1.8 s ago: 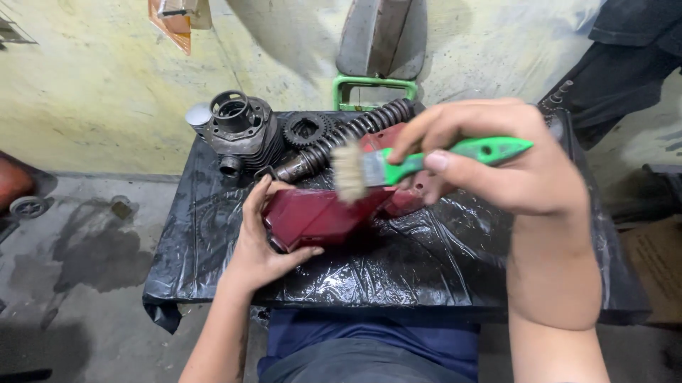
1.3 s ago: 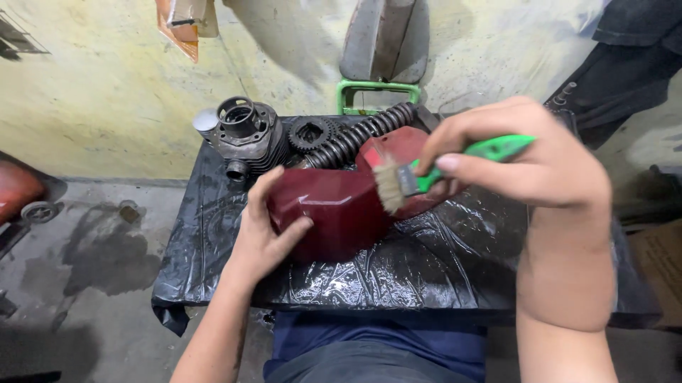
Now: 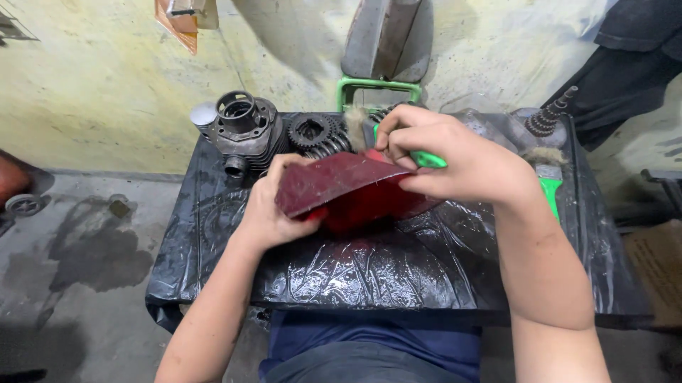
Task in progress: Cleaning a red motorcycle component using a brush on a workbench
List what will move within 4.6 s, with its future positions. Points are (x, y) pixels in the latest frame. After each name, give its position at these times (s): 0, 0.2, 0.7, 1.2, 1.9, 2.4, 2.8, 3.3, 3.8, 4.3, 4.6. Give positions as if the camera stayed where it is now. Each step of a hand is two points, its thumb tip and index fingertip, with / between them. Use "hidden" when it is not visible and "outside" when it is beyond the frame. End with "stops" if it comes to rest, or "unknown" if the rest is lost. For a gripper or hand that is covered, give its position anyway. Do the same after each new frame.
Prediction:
dark red glossy tail light cover: (346, 191) (346, 199) (340, 216) (343, 214) (338, 213) (344, 219) (344, 213) (344, 219) (341, 216) (341, 218) (348, 238)
green-handled paintbrush: (400, 144) (418, 122) (369, 167) (381, 164) (380, 177) (389, 163) (481, 138) (364, 179) (414, 150) (478, 151) (386, 159)
left hand: (320, 218)/(306, 164) (321, 234)/(303, 173) (291, 241)/(289, 196) (303, 229)/(297, 173) (307, 235)/(286, 174) (307, 231)/(297, 177) (303, 233)/(300, 176) (309, 234)/(299, 178) (313, 249)/(301, 186) (308, 261)/(306, 188) (301, 217)/(309, 212)
right hand: (406, 179)/(420, 171) (410, 193)/(439, 154) (380, 170)/(395, 139) (387, 149)/(400, 133) (379, 173)/(394, 161) (394, 162)/(410, 144) (472, 124)/(481, 112) (370, 172)/(372, 169) (419, 151)/(420, 143) (480, 136)/(482, 138) (389, 156)/(390, 156)

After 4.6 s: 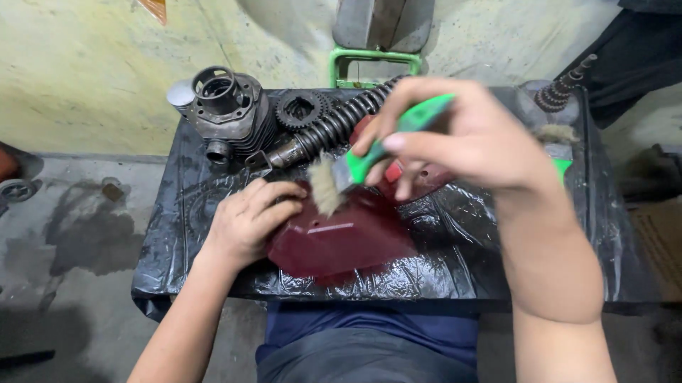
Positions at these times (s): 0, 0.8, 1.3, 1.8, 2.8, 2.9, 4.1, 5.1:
dark red glossy tail light cover: (339, 232) (341, 244) stops
green-handled paintbrush: (378, 147) (360, 203) (360, 161) (328, 222) (344, 190) (345, 168) (513, 62) (502, 69)
left hand: (289, 208)/(297, 203) (290, 254)/(307, 235) (267, 195)/(304, 172) (346, 157)/(358, 142) (342, 150)/(361, 153) (337, 140)/(363, 149) (341, 143)/(369, 163) (342, 148)/(369, 164)
right hand: (382, 144)/(384, 144) (363, 192)/(355, 189) (361, 156)/(361, 139) (332, 234)/(327, 226) (347, 180)/(344, 174) (348, 157)/(344, 149) (509, 67)/(508, 61) (523, 74)/(503, 71)

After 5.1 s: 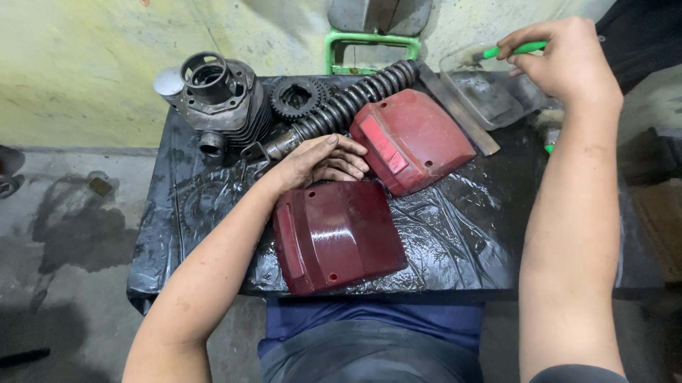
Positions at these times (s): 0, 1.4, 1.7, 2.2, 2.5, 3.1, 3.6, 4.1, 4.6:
green-handled paintbrush: (501, 51) (527, 74) (495, 61) (370, 199) (400, 169) (414, 182) (391, 216) (376, 202) (401, 188)
right hand: (522, 56)/(502, 54) (519, 67)/(525, 61) (501, 35)/(507, 46) (394, 197)/(384, 203) (426, 167)/(422, 167) (436, 185)/(434, 184) (396, 231)/(395, 232) (390, 216)/(386, 220) (404, 197)/(404, 201)

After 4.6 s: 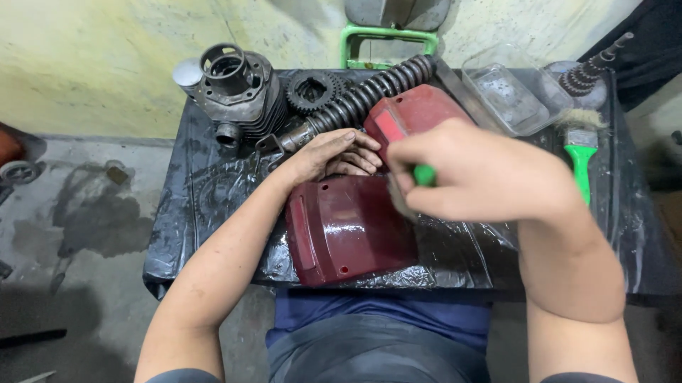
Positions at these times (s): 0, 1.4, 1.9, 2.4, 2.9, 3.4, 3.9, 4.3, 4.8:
green-handled paintbrush: (416, 183) (404, 245) (357, 198) (365, 185) (375, 184) (409, 180) (392, 214) (421, 208) (405, 247)
left hand: (354, 135)/(376, 148) (362, 148)/(378, 148) (354, 154)/(369, 148) (357, 149)/(374, 138) (362, 146)/(377, 137) (361, 148)/(379, 143) (360, 149)/(378, 143) (362, 151)/(378, 143) (364, 155)/(379, 143)
right hand: (418, 192)/(418, 196) (405, 260)/(407, 267) (352, 210)/(344, 201) (355, 185)/(353, 184) (379, 175)/(374, 175) (393, 176)/(395, 172) (383, 206)/(381, 207) (398, 194)/(398, 203) (374, 248)/(393, 244)

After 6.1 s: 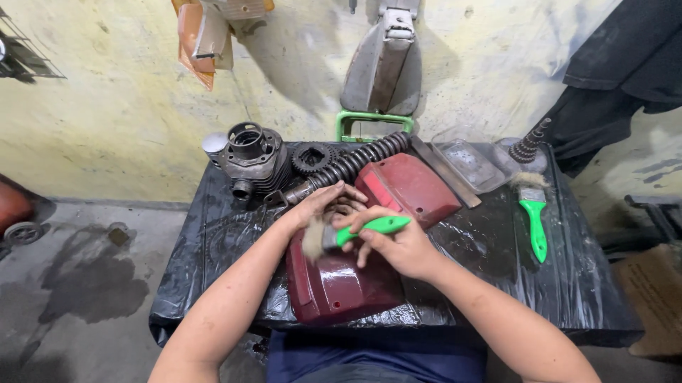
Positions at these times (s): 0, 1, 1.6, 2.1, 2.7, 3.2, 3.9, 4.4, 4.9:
green-handled paintbrush: (354, 232) (330, 281) (358, 241) (362, 245) (363, 231) (401, 215) (400, 243) (394, 240) (398, 257)
right hand: (361, 232)/(351, 233) (334, 283)/(329, 280) (368, 234)/(358, 236) (374, 221)/(362, 229) (374, 211)/(364, 219) (397, 196)/(396, 209) (382, 232)/(385, 236) (384, 235)/(391, 242) (390, 249)/(396, 259)

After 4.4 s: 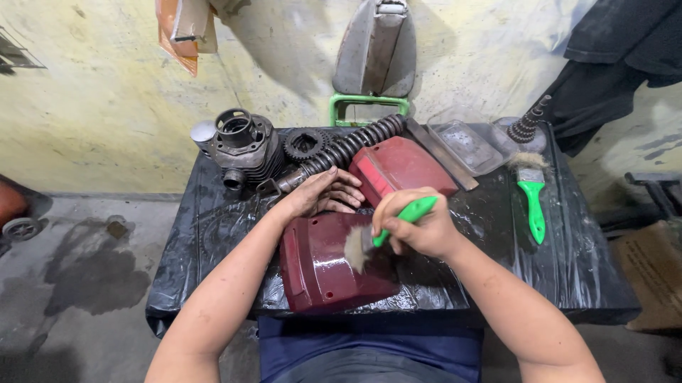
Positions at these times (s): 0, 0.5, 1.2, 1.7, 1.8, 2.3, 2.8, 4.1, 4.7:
green-handled paintbrush: (389, 228) (393, 245) (393, 251) (395, 245) (401, 231) (386, 242) (395, 225) (399, 231) (400, 225)
left hand: (336, 166)/(361, 183) (337, 168)/(360, 183) (339, 170)/(360, 183) (339, 170)/(360, 183) (338, 170)/(360, 183) (338, 170)/(359, 183) (339, 171)/(360, 184) (340, 203)/(353, 208) (328, 175)/(339, 163)
right hand: (379, 223)/(386, 229) (384, 237)/(391, 247) (381, 240)/(386, 253) (384, 224)/(392, 250) (388, 214)/(397, 239) (381, 221)/(385, 247) (374, 210)/(387, 231) (378, 222)/(395, 237) (383, 207)/(396, 229)

